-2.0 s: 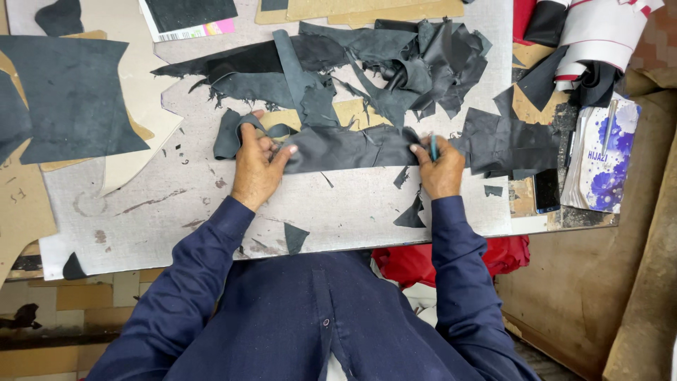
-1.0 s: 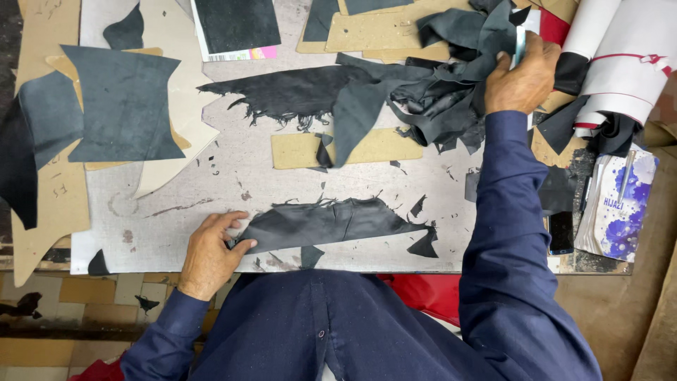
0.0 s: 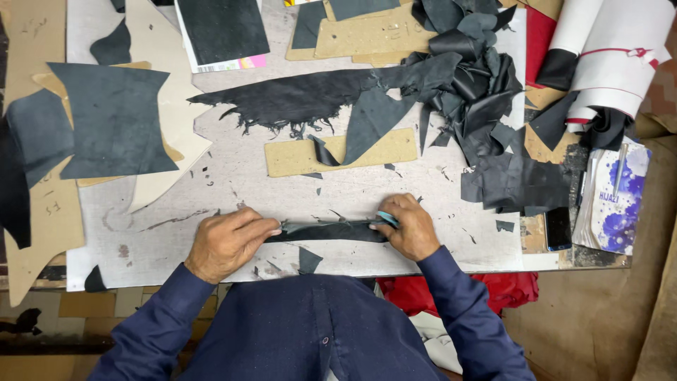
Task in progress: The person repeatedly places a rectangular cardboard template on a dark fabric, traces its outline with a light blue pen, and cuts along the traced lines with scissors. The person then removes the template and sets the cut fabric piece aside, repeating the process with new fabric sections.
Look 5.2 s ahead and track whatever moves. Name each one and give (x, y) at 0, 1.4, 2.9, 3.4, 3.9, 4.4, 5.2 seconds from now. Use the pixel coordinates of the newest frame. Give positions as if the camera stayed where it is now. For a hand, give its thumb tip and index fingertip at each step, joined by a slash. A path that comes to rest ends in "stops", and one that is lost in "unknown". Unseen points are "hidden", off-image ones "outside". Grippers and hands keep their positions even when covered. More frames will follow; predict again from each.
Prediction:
rectangular cardboard template: (343, 157) (343, 157) (360, 209) (360, 209) (361, 208) (358, 205) (354, 208)
light blue cutter: (387, 219) (435, 213) (441, 210) (457, 194) (430, 236) (427, 237) (381, 166)
dark leather strip with one straight edge: (326, 230) (331, 192) stops
left hand: (273, 231)/(272, 222) (303, 220)/(304, 205) (296, 230)/(294, 214) (299, 229)/(293, 212) (297, 227)/(290, 212) (292, 227)/(289, 215) (346, 261)/(335, 214)
right hand: (374, 229)/(380, 215) (323, 267)/(353, 201) (430, 214)/(445, 194) (468, 212)/(468, 196) (413, 226)/(434, 202) (418, 225)/(422, 211) (380, 146)/(371, 133)

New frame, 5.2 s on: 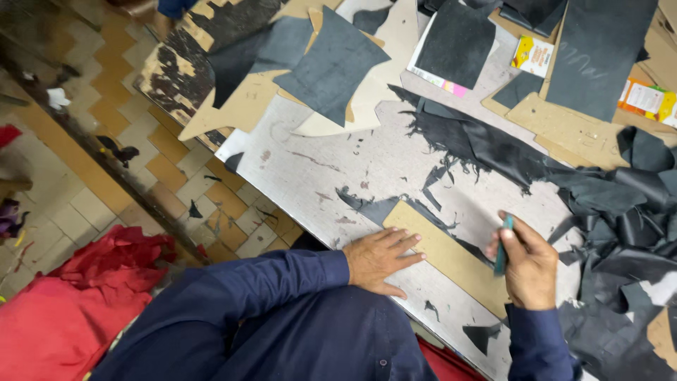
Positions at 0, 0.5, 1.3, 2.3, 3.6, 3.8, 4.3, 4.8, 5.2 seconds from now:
rectangular cardboard template: (450, 257) (450, 257) (450, 257) (464, 214) (457, 211) (457, 211) (457, 211) (457, 211) (472, 249)
light blue cutter: (504, 246) hidden hidden (486, 308) outside (487, 347) (487, 320) (474, 224) (485, 252)
dark leather strip with one straight edge: (425, 213) (425, 213) (425, 213) (425, 213) (639, 372) (632, 365) hidden hidden hidden
small triangular leather scrap: (367, 271) (367, 271) (367, 271) (367, 271) (367, 271) (367, 273) (345, 231) (346, 227) hidden
small frayed leather offcut: hidden hidden hidden (530, 330) (530, 330) (530, 330) (509, 315) hidden hidden
left hand: (403, 298)/(424, 253) (408, 303)/(423, 261) (403, 303)/(411, 263) (442, 245)/(453, 228) (362, 280)/(374, 259) (362, 282)/(376, 265) (352, 233)/(353, 226) (348, 231)/(353, 221) (308, 242)/(310, 230)
right hand: (515, 229)/(513, 212) (414, 231)/(398, 224) (416, 222)/(411, 211) (479, 311)/(499, 300) outside (467, 348)/(497, 335) (469, 325)/(470, 314) (451, 242)/(471, 202) (478, 257)/(485, 241)

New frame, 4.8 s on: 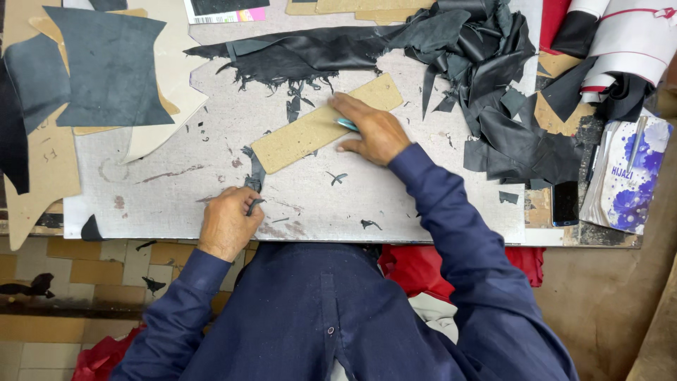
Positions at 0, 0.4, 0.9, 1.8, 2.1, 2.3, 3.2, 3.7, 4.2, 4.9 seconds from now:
rectangular cardboard template: (326, 124) (361, 148) (466, 132) (466, 136) (466, 136) (466, 136) (466, 136) (466, 136) (466, 136) (456, 131)
light blue cutter: (348, 125) (375, 143) (461, 147) (392, 171) (475, 150) (427, 164) (410, 213) (400, 243) (392, 189) (480, 146)
wide frayed black leather piece: (291, 58) (291, 58) (291, 58) (291, 58) (291, 58) (291, 58) (291, 58) (323, 52) (296, 145) (264, 135)
twisted grey-black leather scrap: hidden hidden (352, 46) (316, 200) (335, 175) (344, 177) (403, 299) hidden hidden hidden
left hand: (256, 207)/(254, 196) (224, 242)/(222, 230) (337, 70)/(327, 58) (273, 235)/(281, 228) (246, 169)/(250, 149) (283, 179)/(275, 155) (327, 165)/(331, 160) (319, 85)/(309, 78) (263, 123)/(249, 105) (278, 162)/(263, 139)
right hand: (342, 154)/(332, 108) (372, 150)/(369, 133) (439, 148)/(445, 138) (381, 144)/(386, 125) (435, 140)/(447, 129) (398, 173)/(418, 162) (416, 318)/(413, 306) (375, 244)/(378, 222) (361, 191)/(364, 190) (456, 154)/(463, 126)

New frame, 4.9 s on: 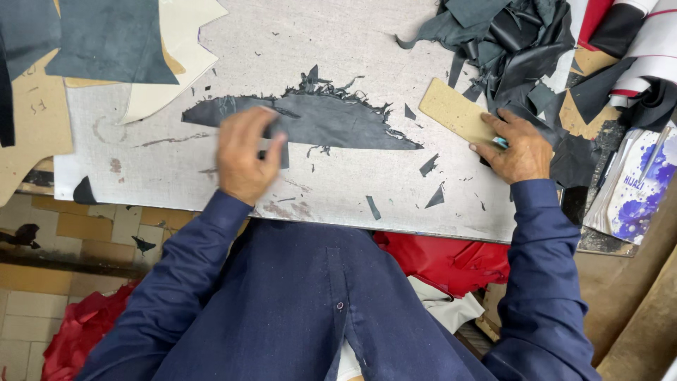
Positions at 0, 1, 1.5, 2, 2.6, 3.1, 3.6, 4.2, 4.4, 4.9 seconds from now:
rectangular cardboard template: (478, 123) (377, 133) (375, 134) (358, 149) (418, 110) stops
light blue cutter: (500, 142) (403, 167) (405, 163) (391, 166) (399, 146) (468, 257) (528, 187) (414, 113) (375, 142) (382, 167)
wide frayed black leather piece: (312, 120) (312, 120) (312, 120) (312, 120) (315, 118) (442, 269) hidden hidden hidden hidden
jagged pointed leather offcut: (281, 157) (281, 157) (281, 157) (281, 157) (281, 157) (285, 146) (269, 196) hidden hidden hidden
short glossy black leather piece: hidden hidden hidden hidden hidden hidden hidden (404, 55) (317, 146) (368, 128)
left hand: (288, 137)/(275, 112) (300, 148)/(304, 135) (296, 150)/(302, 138) (281, 161)/(274, 138) (270, 135)/(269, 127) (291, 181)/(296, 155) (239, 221)/(251, 223) (276, 211)/(268, 160) (322, 146)/(320, 101) (355, 142)/(365, 135)
right hand: (473, 147)/(485, 118) (382, 156)/(394, 131) (386, 160)/(392, 134) (372, 173)/(379, 142) (375, 144)/(375, 139) (465, 270)/(457, 260) (502, 186)/(506, 174) (402, 93)/(406, 87) (350, 132)/(348, 126) (427, 119)/(361, 127)

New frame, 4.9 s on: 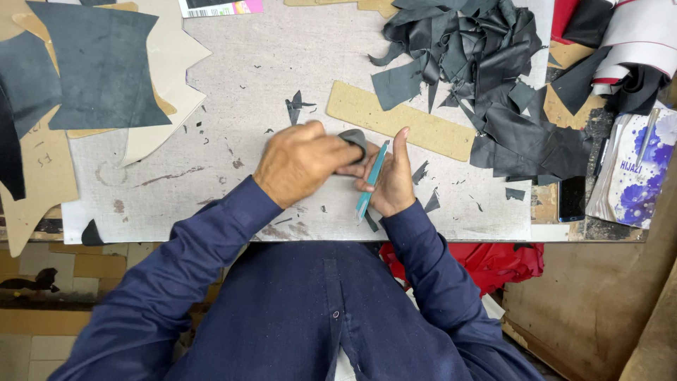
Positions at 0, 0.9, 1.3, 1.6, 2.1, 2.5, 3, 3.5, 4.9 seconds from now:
light blue cutter: (372, 180) (406, 162) (416, 167) (394, 197) (435, 182) (446, 241) (467, 58) (357, 182) (461, 170)
short glossy black leather piece: (352, 145) (341, 170) (363, 152) (365, 163) (360, 184) (406, 238) hidden hidden hidden
notched dark leather piece: hidden hidden hidden hidden hidden hidden hidden (338, 150) (380, 150)
long bent leather strip: hidden hidden hidden outside outside outside outside (349, 85) (261, 82)
left hand: (341, 160)/(350, 152) (315, 178)/(311, 131) (361, 140)/(361, 131) (322, 162)/(316, 144) (331, 184)/(333, 183) (327, 192)/(321, 196) (331, 190)/(325, 183) (299, 119)/(318, 110) (340, 171)/(333, 148)
right hand: (410, 129)/(348, 144) (383, 159)/(388, 164) (389, 175)/(386, 154) (396, 155)/(392, 157) (408, 165)/(409, 163) (436, 254)/(435, 248) (438, 60)/(463, 25) (360, 169)/(344, 153) (419, 160)/(434, 149)

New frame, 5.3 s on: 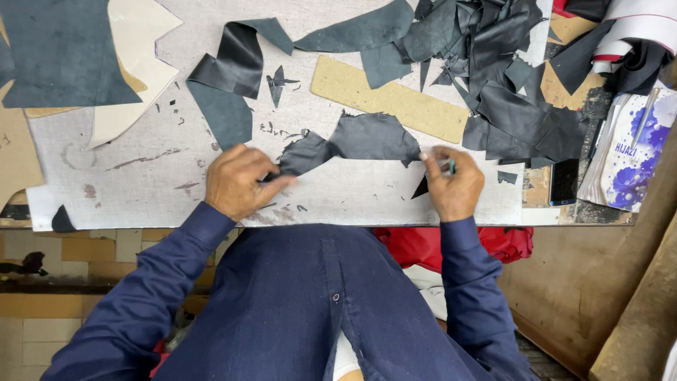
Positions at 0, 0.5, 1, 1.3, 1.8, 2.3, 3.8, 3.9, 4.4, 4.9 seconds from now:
light blue cutter: (451, 166) (463, 158) stops
notched dark leather piece: (349, 143) (345, 138) (345, 141) (340, 136) (385, 218) hidden hidden hidden hidden hidden
long bent leather strip: (239, 55) (239, 55) (239, 55) (239, 55) (239, 55) (333, 127) (333, 128) (330, 129) (313, 126) (352, 154)
left hand: (291, 184)/(271, 164) (290, 155)/(281, 147) (277, 130)/(261, 133) (278, 131)/(267, 130) (293, 129)/(275, 103) (317, 141)/(318, 152) (222, 136)/(221, 114) (225, 141)/(212, 111) (216, 124)/(207, 118) (249, 137)/(243, 136)
right hand: (420, 156)/(437, 149) (395, 129)/(405, 132) (407, 135)/(417, 134) (397, 138)/(405, 129) (401, 236)/(396, 233) (363, 205)/(358, 174) (419, 174)/(430, 143) (415, 181)/(429, 150) (410, 129)/(425, 123) (454, 155)/(461, 158)

